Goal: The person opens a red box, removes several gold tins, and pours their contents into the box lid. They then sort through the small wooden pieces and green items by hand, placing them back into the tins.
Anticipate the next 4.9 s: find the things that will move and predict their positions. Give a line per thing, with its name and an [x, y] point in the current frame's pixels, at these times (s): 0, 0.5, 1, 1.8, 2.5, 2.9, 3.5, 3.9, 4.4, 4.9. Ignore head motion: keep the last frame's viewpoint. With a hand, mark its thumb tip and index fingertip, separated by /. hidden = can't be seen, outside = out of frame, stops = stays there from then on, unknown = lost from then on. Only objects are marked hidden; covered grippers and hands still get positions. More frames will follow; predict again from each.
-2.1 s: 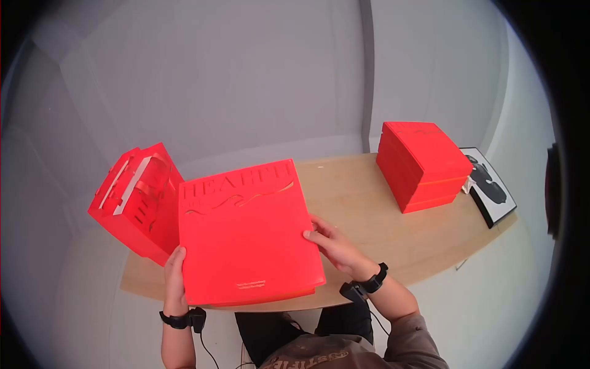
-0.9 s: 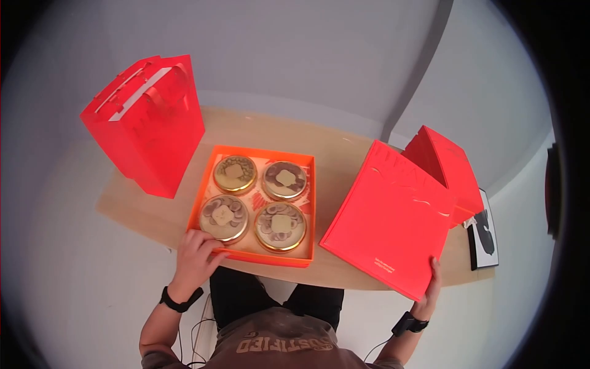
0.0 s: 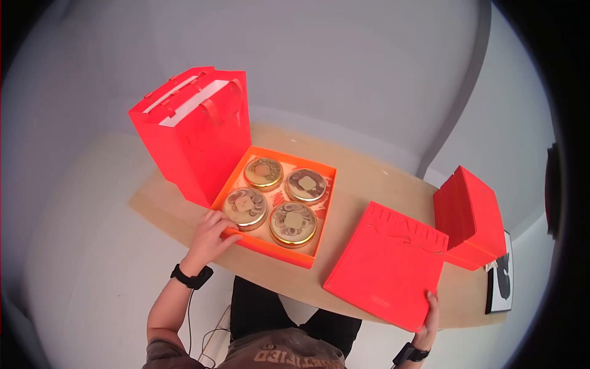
red box lid with orange interior: [389, 266] [386, 268] [375, 269] [373, 268] stops
red gift bag: [205, 140] [205, 140] [201, 136] [202, 135] [204, 134] [205, 134] [206, 130] [205, 130] [210, 128] [210, 128]
red gift bag: [159, 115] [159, 115] [159, 115] [154, 112] [155, 112] [155, 112] [156, 110] [156, 109] [166, 104] [166, 104]
left hand: [239, 237]/[232, 229] [204, 194]/[184, 177] [199, 173]/[153, 150] [197, 168]/[155, 147] unknown
right hand: [429, 292]/[430, 278] [423, 314]/[425, 289] [412, 314]/[412, 291] [411, 296]/[405, 290] stops

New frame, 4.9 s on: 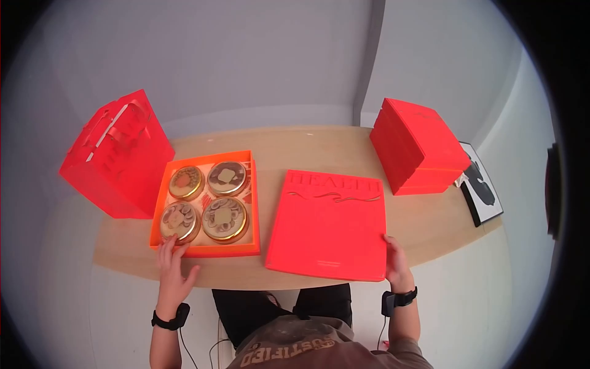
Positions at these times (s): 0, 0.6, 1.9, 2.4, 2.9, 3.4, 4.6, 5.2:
red box lid with orange interior: [329, 225] [337, 216] [319, 197] [335, 210] [331, 214] [321, 210] [316, 214] [317, 212]
left hand: [195, 267]/[186, 246] [287, 291]/[279, 259] [307, 249]/[293, 225] [324, 259]/[331, 263] [319, 265]/[325, 273] [311, 264]/[317, 266] [312, 265]/[318, 272] [299, 270]/[307, 273]
right hand: [385, 236]/[374, 231] [390, 227]/[379, 200] [364, 245]/[368, 220] [386, 233]/[382, 213] [383, 232]/[378, 212] [373, 229]/[367, 207] [369, 227]/[361, 205] [367, 225]/[362, 210]

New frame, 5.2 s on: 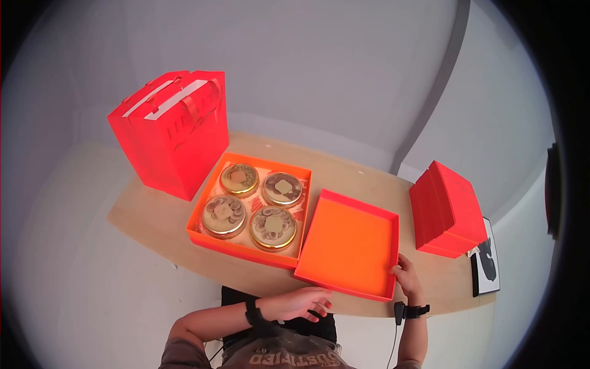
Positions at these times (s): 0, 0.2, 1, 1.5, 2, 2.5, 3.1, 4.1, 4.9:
left hand: [329, 294]/[332, 298] [300, 290]/[308, 289] [245, 261]/[236, 255] [250, 265]/[242, 258] [250, 264]/[243, 259] [253, 266]/[248, 262] stops
right hand: [391, 270]/[389, 255] [392, 267]/[390, 254] [400, 272]/[403, 259] [399, 282]/[399, 276] [393, 284]/[394, 278] stops

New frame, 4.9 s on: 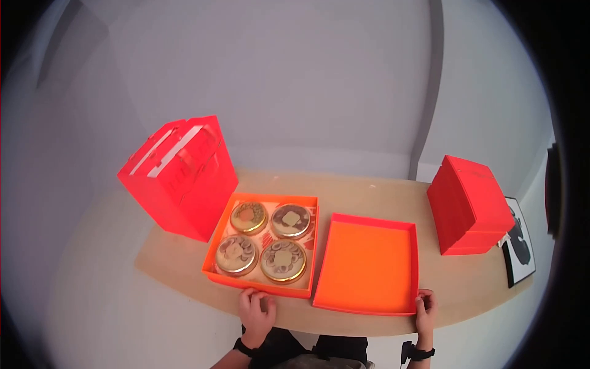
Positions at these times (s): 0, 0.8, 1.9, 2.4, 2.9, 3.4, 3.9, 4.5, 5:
red box lid with orange interior: [368, 265] [368, 265] [368, 265] [375, 276] [372, 275] [370, 272] [372, 265] [383, 271] [384, 270]
left hand: [269, 300]/[263, 297] [288, 303]/[282, 292] [299, 273]/[288, 249] [298, 273]/[285, 248] [300, 271]/[288, 246] [281, 224]/[261, 201] [270, 218]/[250, 190] [269, 223]/[248, 192] [266, 223]/[251, 191]
right hand: [417, 297]/[418, 293] [435, 283]/[431, 281] [436, 237]/[432, 236] [421, 262]/[420, 247] [420, 260]/[420, 246] [417, 260]/[417, 244] [417, 258]/[416, 239] stops

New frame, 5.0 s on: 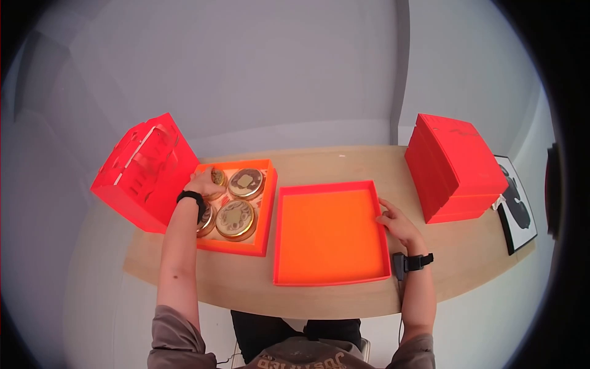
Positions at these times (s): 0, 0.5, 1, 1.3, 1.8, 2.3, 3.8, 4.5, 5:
round tin of green pieces: [213, 184] [213, 184] [213, 183] [214, 183] [213, 182] [212, 180] [330, 213] [327, 218] [322, 218]
gold-rimmed tin lid: [213, 180] [213, 181] [213, 181] [214, 181] [213, 178] [211, 176] [326, 210] [321, 216] [296, 209]
left hand: [223, 194]/[211, 167] [227, 194]/[212, 166] [224, 194]/[213, 166] [224, 192]/[213, 167] [224, 189]/[211, 163] [222, 187]/[208, 162] [320, 231]/[329, 185] [318, 239]/[322, 193] [314, 205]/[296, 180]
right hand: [377, 218]/[376, 200] [377, 218]/[377, 198] [377, 217]/[377, 199] [377, 217]/[376, 199] [377, 217]/[377, 198] [377, 216]/[377, 198] [339, 191]/[324, 200] [336, 202]/[326, 204] [331, 213]/[328, 202]

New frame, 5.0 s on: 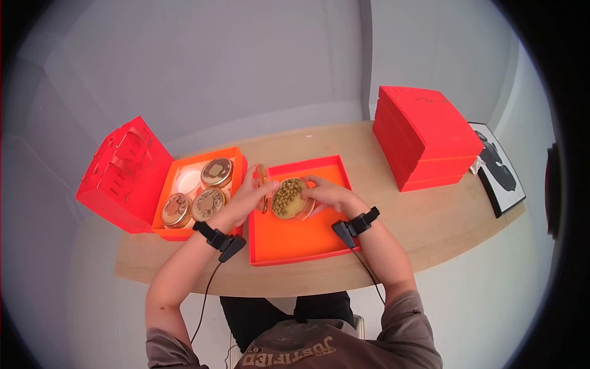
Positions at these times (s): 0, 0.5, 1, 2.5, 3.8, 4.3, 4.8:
gold-rimmed tin lid: [261, 188] [263, 199] [264, 202] [263, 201] [261, 202] [257, 200] [256, 199]
left hand: [280, 184]/[262, 166] [256, 178]/[261, 181] [255, 179]/[262, 180] [253, 181]/[262, 182] [251, 181]/[260, 184] [242, 180]/[258, 189] [240, 180]/[256, 188]
right hand: [301, 193]/[298, 185] [303, 188]/[302, 168] stops

